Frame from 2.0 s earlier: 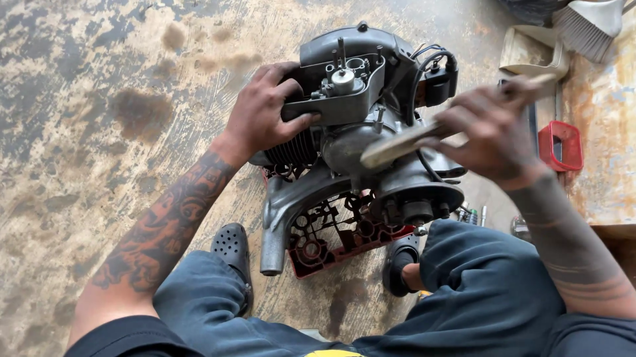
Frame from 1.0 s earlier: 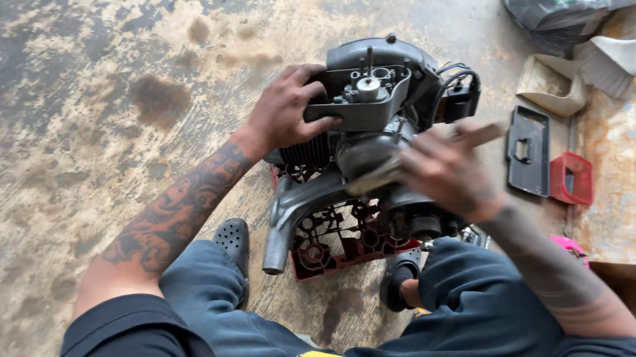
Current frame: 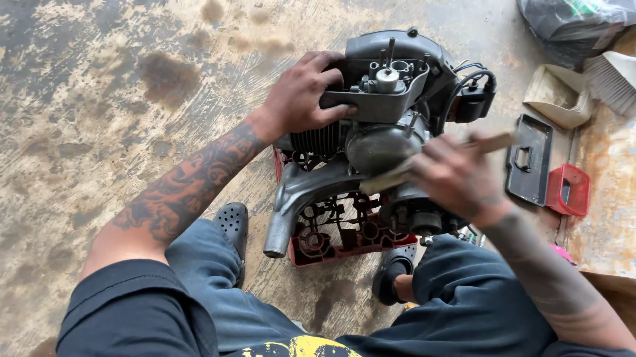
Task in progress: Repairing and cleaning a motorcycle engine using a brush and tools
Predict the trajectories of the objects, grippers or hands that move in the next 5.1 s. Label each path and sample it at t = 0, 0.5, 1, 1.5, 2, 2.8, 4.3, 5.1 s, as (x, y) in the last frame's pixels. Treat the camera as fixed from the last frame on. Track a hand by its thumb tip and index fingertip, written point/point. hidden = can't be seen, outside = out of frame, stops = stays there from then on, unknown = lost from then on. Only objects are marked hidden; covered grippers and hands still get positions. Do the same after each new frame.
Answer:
wooden-handled wire brush: (437, 164) (458, 152) (509, 133) (487, 142) (433, 162) (443, 158) (446, 164) (477, 148)
right hand: (405, 162)/(413, 152) (417, 159)/(437, 153) (458, 136)/(492, 138) (437, 141)/(470, 143) (396, 168)/(402, 146) (409, 160)/(425, 153) (407, 177)/(430, 160) (439, 155)/(457, 149)

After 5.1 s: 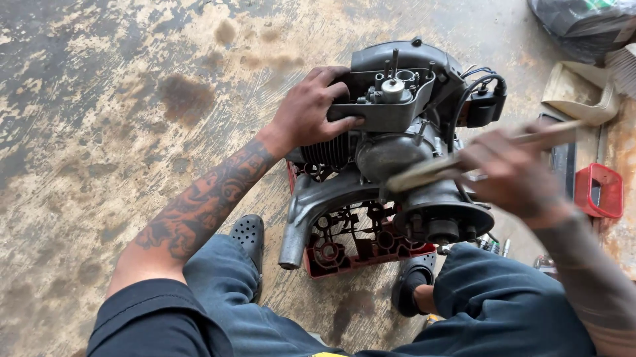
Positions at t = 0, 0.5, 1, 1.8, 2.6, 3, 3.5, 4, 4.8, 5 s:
wooden-handled wire brush: (484, 156) (501, 152) (444, 175) (478, 153) (515, 146) (496, 149) (430, 179) (453, 161) (488, 156) (445, 182)
right hand: (446, 163)/(464, 157) (455, 159)/(485, 160) (419, 186)/(425, 175) (439, 161)/(459, 158) (461, 144)/(501, 141) (450, 147)/(481, 141) (405, 182)/(406, 175) (418, 158)/(439, 157) (438, 153)/(471, 153) (417, 178)/(430, 175)

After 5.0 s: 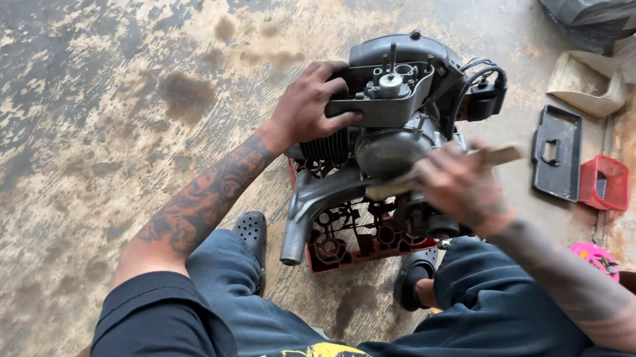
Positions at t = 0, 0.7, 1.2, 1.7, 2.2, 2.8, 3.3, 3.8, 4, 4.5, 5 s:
wooden-handled wire brush: (444, 173) (442, 175) (488, 141) (482, 152) (467, 156) (467, 161) (463, 150) (472, 149) (450, 155) (484, 143) (439, 171)
right hand: (416, 170)/(429, 166) (409, 185)/(422, 171) (444, 143)/(473, 139) (438, 155)/(463, 148) (432, 158)/(455, 155) (428, 161)/(451, 159) (427, 151)/(454, 146) (436, 149)/(468, 142) (413, 158)/(440, 150) (442, 143)/(471, 136) (399, 172)/(420, 159)

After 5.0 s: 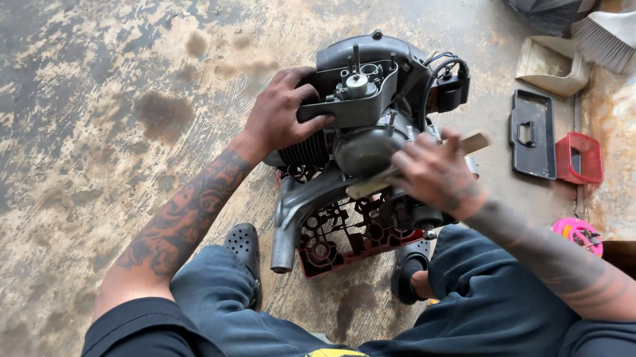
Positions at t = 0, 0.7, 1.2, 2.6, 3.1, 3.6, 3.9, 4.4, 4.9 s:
wooden-handled wire brush: (418, 166) (429, 161) (429, 156) (420, 165) (456, 140) (445, 147) (463, 141) (440, 162) (435, 158)
right hand: (380, 172)/(399, 156) (387, 162)/(412, 151) (396, 158)/(420, 150) (389, 169)/(407, 160) (414, 142)/(446, 136) (406, 153)/(436, 146) (420, 144)/(451, 132) (396, 169)/(425, 161) (397, 162)/(412, 148)

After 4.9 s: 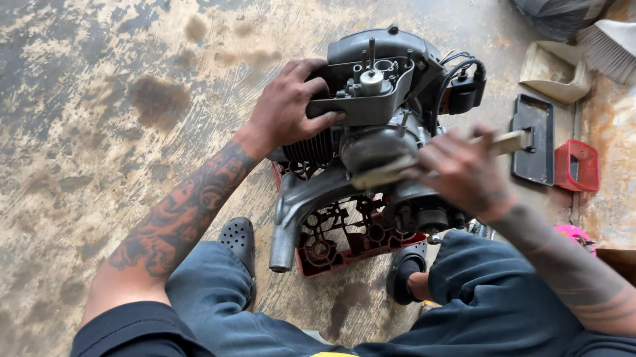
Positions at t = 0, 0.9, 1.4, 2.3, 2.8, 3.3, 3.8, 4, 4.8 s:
wooden-handled wire brush: (441, 161) (465, 151) (432, 164) (480, 137) (434, 150) (453, 121) (469, 129) (472, 124) (455, 132)
right hand: (402, 163)/(419, 150) (422, 153)/(453, 145) (398, 171)/(418, 157) (440, 135)/(474, 130) (397, 153)/(424, 146) (419, 118)/(440, 121) (439, 134)/(464, 127) (449, 127)/(467, 117) (431, 138)/(448, 128)

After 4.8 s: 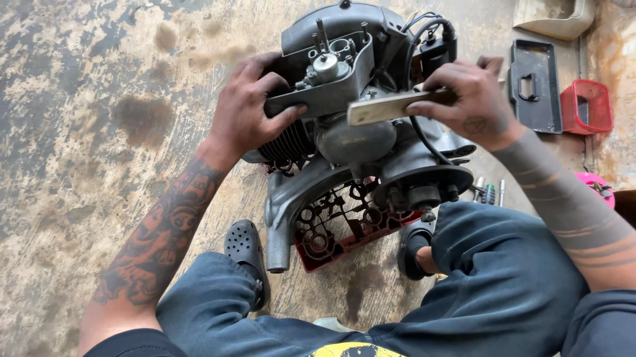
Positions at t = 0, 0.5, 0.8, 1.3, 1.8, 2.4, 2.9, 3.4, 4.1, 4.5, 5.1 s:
wooden-handled wire brush: (429, 101) (470, 86) (427, 142) (417, 164) (431, 164) (480, 120) (508, 104) (510, 98) (417, 147) (408, 152) (457, 114)
right hand: (404, 112)/(423, 98) (464, 76)/(469, 80) (416, 128)/(414, 134) (407, 146)/(401, 131) (409, 160)/(420, 113) (493, 75)/(472, 39) (485, 102)/(494, 94) (467, 103)/(493, 89) (387, 159)/(403, 144) (379, 164)/(389, 145) (420, 123)/(449, 104)

